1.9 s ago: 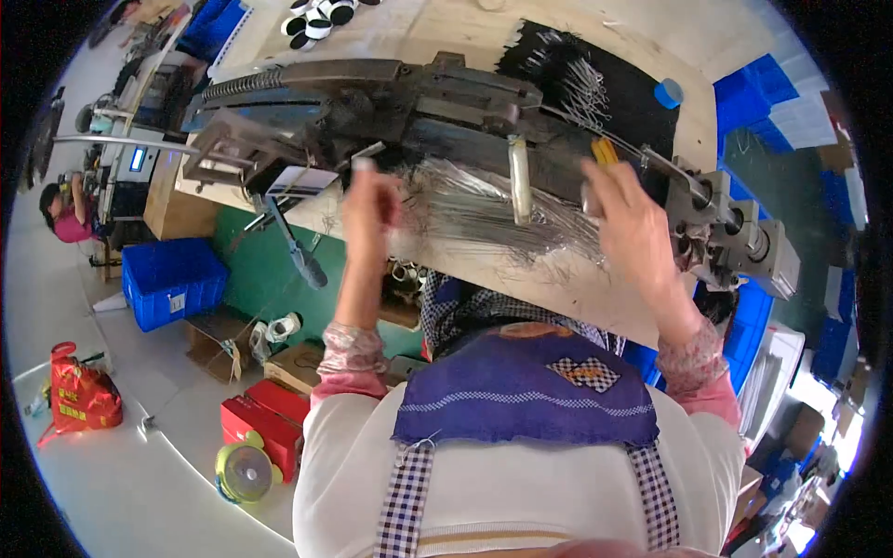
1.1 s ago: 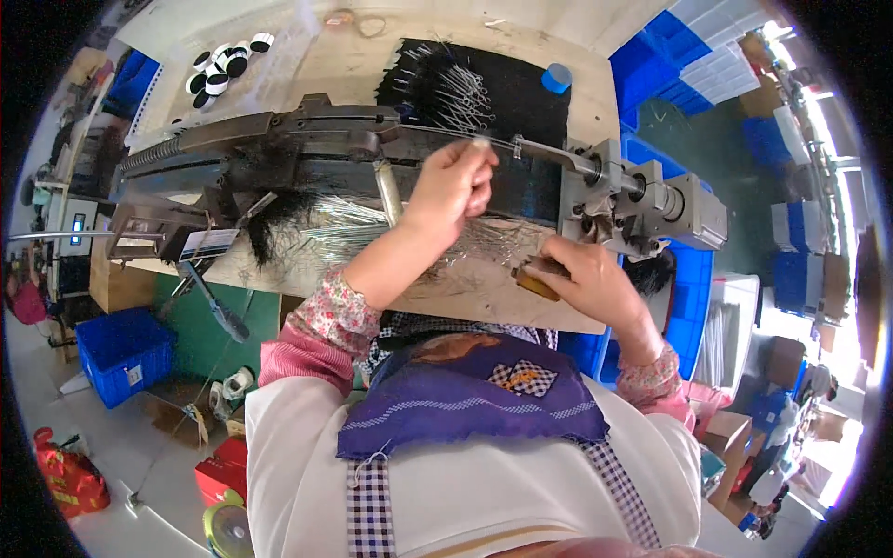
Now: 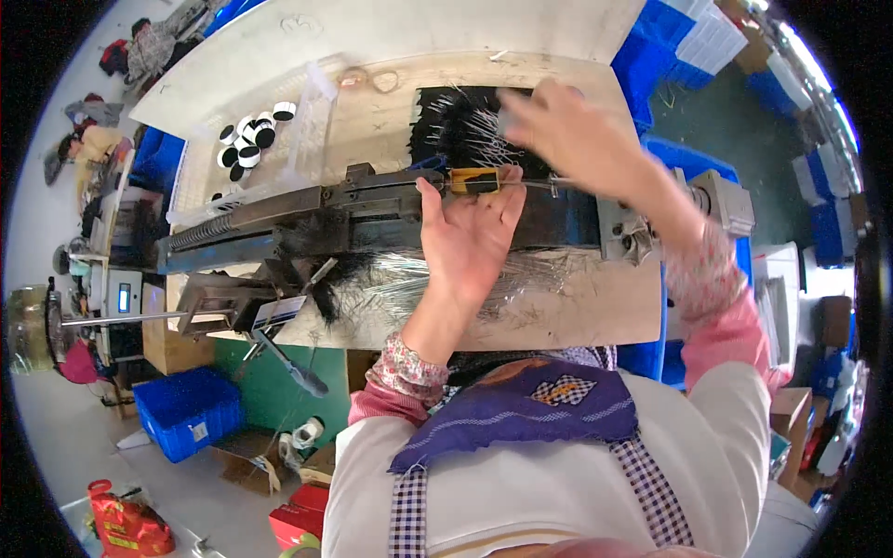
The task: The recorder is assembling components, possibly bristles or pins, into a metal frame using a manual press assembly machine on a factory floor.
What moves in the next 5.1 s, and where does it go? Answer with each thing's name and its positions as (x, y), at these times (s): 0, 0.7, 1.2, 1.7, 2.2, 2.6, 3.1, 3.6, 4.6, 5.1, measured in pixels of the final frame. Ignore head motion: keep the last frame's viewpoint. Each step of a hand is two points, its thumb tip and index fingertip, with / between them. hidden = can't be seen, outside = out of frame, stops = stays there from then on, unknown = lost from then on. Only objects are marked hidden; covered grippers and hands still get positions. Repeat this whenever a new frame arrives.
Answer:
small yellow bristle holder: (474, 180) (471, 181) (473, 177) (457, 173) (462, 178) (521, 202) (532, 216) stops
flat grey metal plate: (508, 121) (483, 170) (476, 163) (462, 187) (516, 231) (545, 257) (588, 275) (553, 260) (493, 171) (505, 171)
silver clamp lever: (453, 252) (453, 252) (453, 252) (453, 252) (453, 252) (453, 252) (453, 252) (461, 245) (365, 258) (365, 258)
blue-grey cutter handle: (301, 375) (301, 375) (301, 375) (301, 375) (301, 375) (301, 375) (255, 378) (302, 376) stops
looped metal wire stem: hidden hidden hidden hidden hidden hidden hidden (613, 222) (525, 184) (486, 171)
left hand: (416, 179)/(489, 163) (420, 190)/(481, 171) (409, 191)/(475, 176) (418, 188)/(478, 172) (411, 187)/(473, 175) (497, 210)/(513, 204) (269, 378)/(226, 379) (509, 320)/(482, 276) (410, 301)/(421, 287) (470, 192)/(470, 187)
right hand: (514, 142)/(499, 118) (508, 174)/(497, 166) (494, 156)/(485, 144) (486, 182)/(472, 165) (497, 191)/(496, 178) (559, 276)/(554, 261) (576, 279)/(577, 262) (576, 242)/(569, 237) (514, 176)/(507, 171) (507, 190)/(505, 174)

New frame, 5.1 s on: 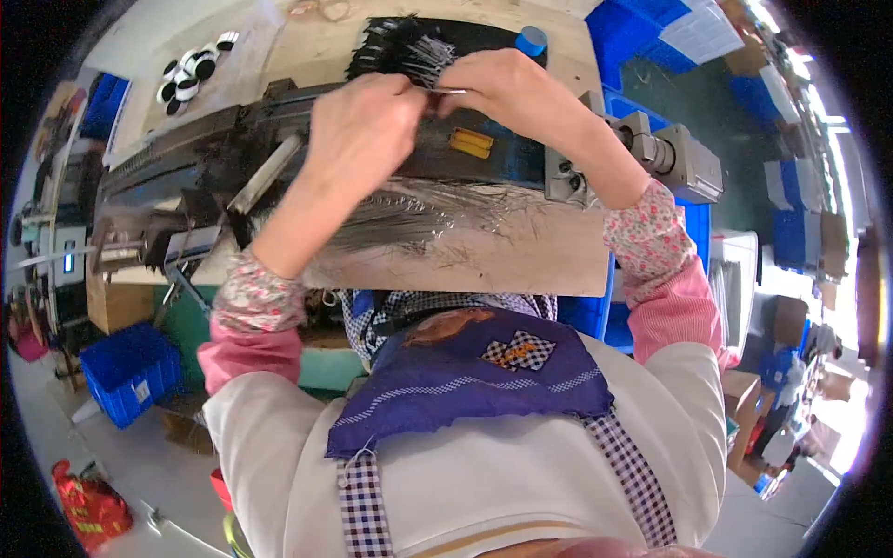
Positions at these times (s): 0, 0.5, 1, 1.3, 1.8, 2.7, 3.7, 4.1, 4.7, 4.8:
small yellow bristle holder: (472, 142) (472, 142) (472, 142) (458, 136) (512, 193) (407, 98) (436, 84) (436, 96) stops
flat grey metal plate: (449, 91) (399, 89) (396, 94) (460, 171) (531, 177) (435, 74) (475, 104) (491, 118) stops
silver clamp lever: (265, 174) (271, 161) (366, 159) (357, 158) stops
looped metal wire stem: (430, 93) (378, 94) (379, 101) (441, 104) stops
left hand: (407, 111)/(408, 106) (267, 133)/(298, 131) (396, 168)/(375, 169) (263, 210)/(285, 221) (292, 179)/(313, 182) (408, 103)/(426, 118) (374, 85)/(447, 81) (387, 94)/(434, 94) stops
right hand: (449, 110)/(449, 94) (392, 97)/(392, 84) (391, 107)/(389, 98) (465, 150)/(449, 133) (515, 174)/(531, 169) (433, 98)/(419, 98) (455, 60)/(452, 56) (498, 127)/(492, 94) (502, 123)/(495, 98) (499, 125)/(495, 103)

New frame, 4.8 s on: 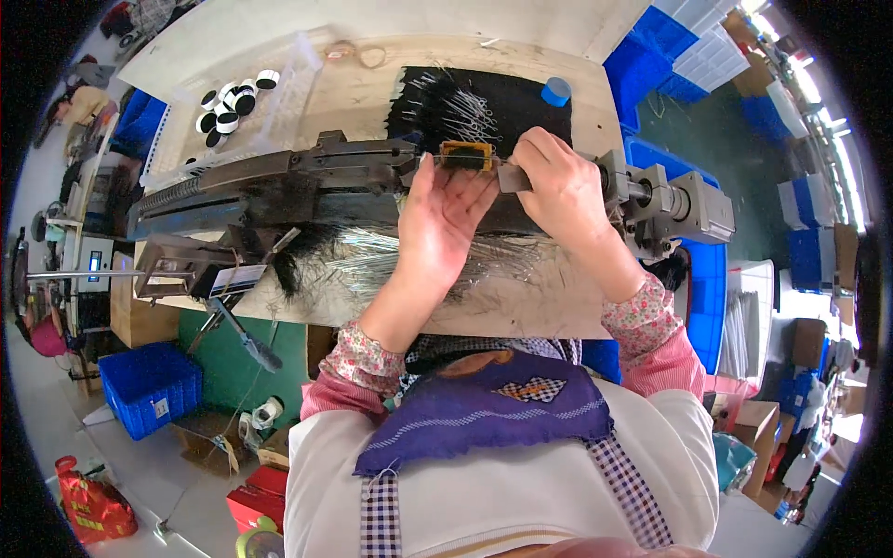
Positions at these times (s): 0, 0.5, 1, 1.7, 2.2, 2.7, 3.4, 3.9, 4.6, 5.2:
small yellow bristle holder: (466, 155) (455, 148) (448, 155) (446, 157) (432, 168) (444, 147) (448, 159) (448, 157) (441, 152) (474, 178)
flat grey metal plate: (513, 179) (465, 158) (459, 148) (442, 148) (433, 159) (458, 120) (449, 146) (455, 148) (451, 144) (514, 236)
left hand: (425, 156)/(464, 155) (422, 162)/(475, 157) (401, 168)/(451, 155) (406, 166)/(451, 154) (397, 176)/(450, 160) (388, 161)/(442, 146) (391, 164)/(445, 152) (392, 163)/(448, 154) (393, 165)/(446, 161) (453, 181)/(473, 174)
right hand: (526, 183)/(522, 164) (503, 163)/(487, 143) (480, 148)/(479, 139) (464, 148)/(459, 140) (459, 168)/(451, 163) (479, 118)/(473, 104) (468, 145)/(460, 135) (480, 150)/(474, 142) (478, 165)/(477, 149) (526, 264)/(518, 232)

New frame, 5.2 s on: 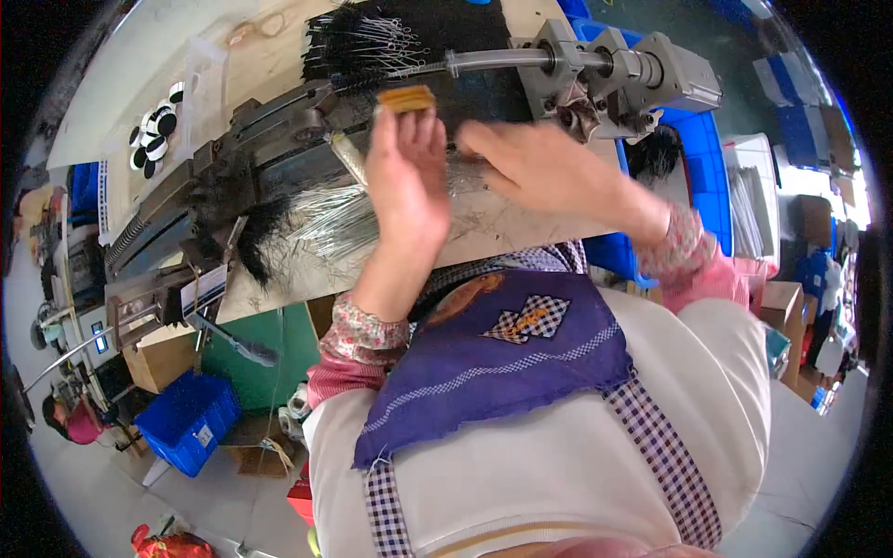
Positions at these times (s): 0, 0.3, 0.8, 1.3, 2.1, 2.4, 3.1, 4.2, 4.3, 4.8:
small yellow bristle holder: (406, 99) (440, 131) (440, 131) (440, 131) (440, 131) (440, 131) (440, 131) (446, 126) (462, 145) (522, 136)
flat grey metal plate: (467, 146) (487, 176) (552, 161) (528, 152) (384, 42) (455, 63) (345, 77) hidden hidden hidden
blue-grey cutter handle: (248, 350) (248, 350) (225, 363) (247, 354) stops
looped metal wire stem: hidden hidden hidden hidden hidden (439, 82) (328, 86) (407, 77) stops
left hand: (379, 109)/(401, 95) (406, 254)/(402, 196) (245, 354)/(214, 374) (430, 245)/(429, 228) (304, 243)/(326, 246) (441, 99)/(434, 102) (353, 189)/(350, 184) (242, 243)/(255, 238) (241, 255)/(252, 254) (381, 84)/(403, 93)
right hand: (490, 173)/(470, 140) (499, 180)/(488, 165) (526, 162)/(532, 152) (529, 137)/(524, 117) (419, 40)/(407, 35) (445, 87)/(438, 59) (338, 93)/(331, 80) (452, 112)/(456, 102) (466, 137)/(476, 126) (535, 122)/(527, 111)

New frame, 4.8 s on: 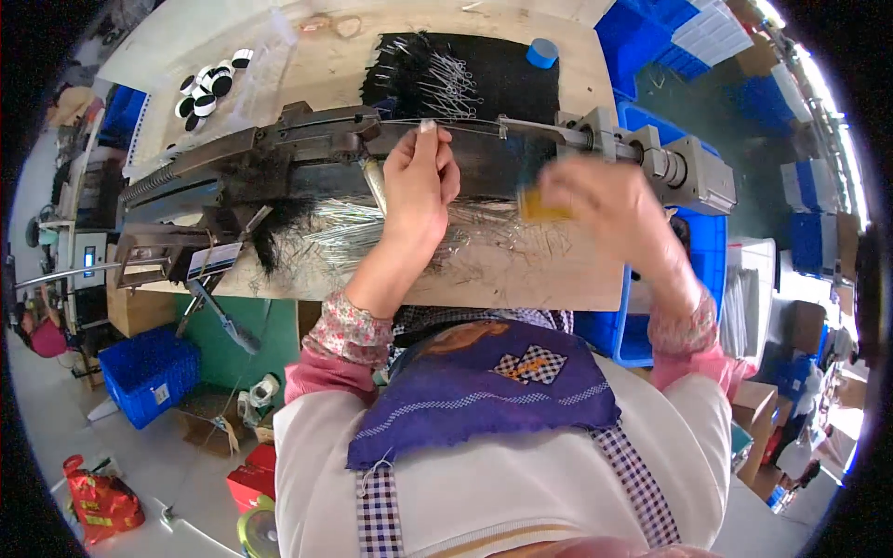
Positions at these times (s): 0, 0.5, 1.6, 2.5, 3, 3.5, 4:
small yellow bristle holder: (541, 205) (412, 121) (415, 126) (419, 122) (396, 117) (473, 157) (511, 237)
flat grey metal plate: hidden (445, 95) (411, 112) (417, 95) (471, 167) (504, 217) (561, 221)
blue-grey cutter handle: (237, 332) (237, 332) (237, 332) (237, 332) (237, 332) (237, 332) (193, 341)
left hand: (431, 123)/(447, 137) (414, 127)/(433, 139) (352, 132)/(423, 111) (347, 131)/(418, 114) (356, 118)/(403, 116) (453, 175)/(475, 162) (209, 352)/(174, 360)
right hand: (555, 196)/(551, 183) (440, 114)/(429, 109) (433, 112)/(425, 104) (438, 86)/(430, 80) (431, 133)/(435, 118) (518, 237)/(513, 224) (535, 221)/(542, 208)

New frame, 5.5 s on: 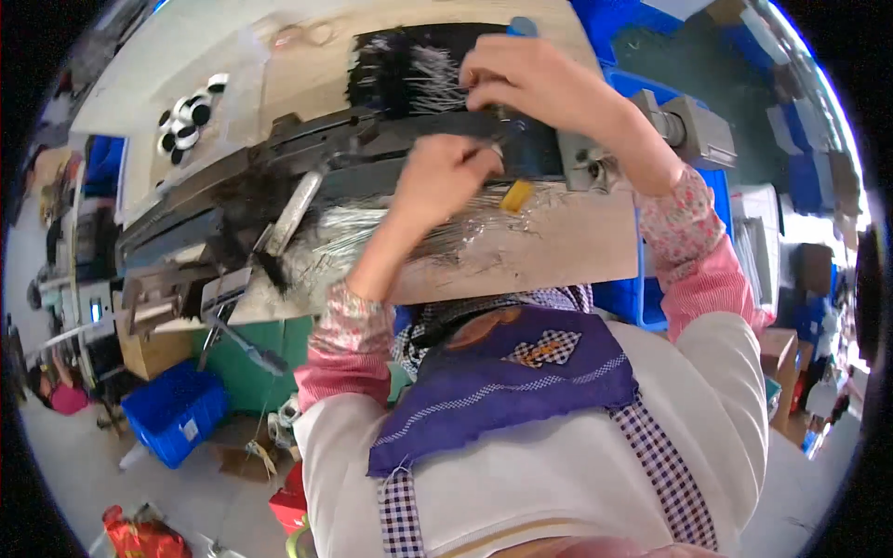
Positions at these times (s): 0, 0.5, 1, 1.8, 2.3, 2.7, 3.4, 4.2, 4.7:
flat grey metal plate: hidden (372, 127) (401, 103) (437, 174) (369, 268) (321, 281) (318, 283) (454, 265) (463, 262)
silver clamp lever: (293, 213) (293, 213) (295, 211) (394, 197) stops
bunch of black wire brushes: (410, 74) (410, 74) (410, 74) (410, 74) (410, 74) (394, 87) (376, 81) (732, 186) (638, 197)
looped metal wire stem: hidden hidden (382, 110) (454, 119) stops
left hand: (494, 156)/(485, 164) (363, 127)/(348, 114) (304, 182)/(331, 199) (404, 230)/(358, 214) (386, 254)/(388, 212) (331, 267)/(334, 233) (323, 268)/(326, 236) (474, 257)/(471, 211) (477, 250)/(466, 215)
right hand: (476, 98)/(474, 83) (399, 127)/(398, 120) (396, 123)/(391, 111) (435, 199)/(403, 132) (432, 66)/outside (410, 129)/(387, 63) (419, 93)/(383, 55) (719, 207)/(732, 190) (614, 212)/(625, 198)

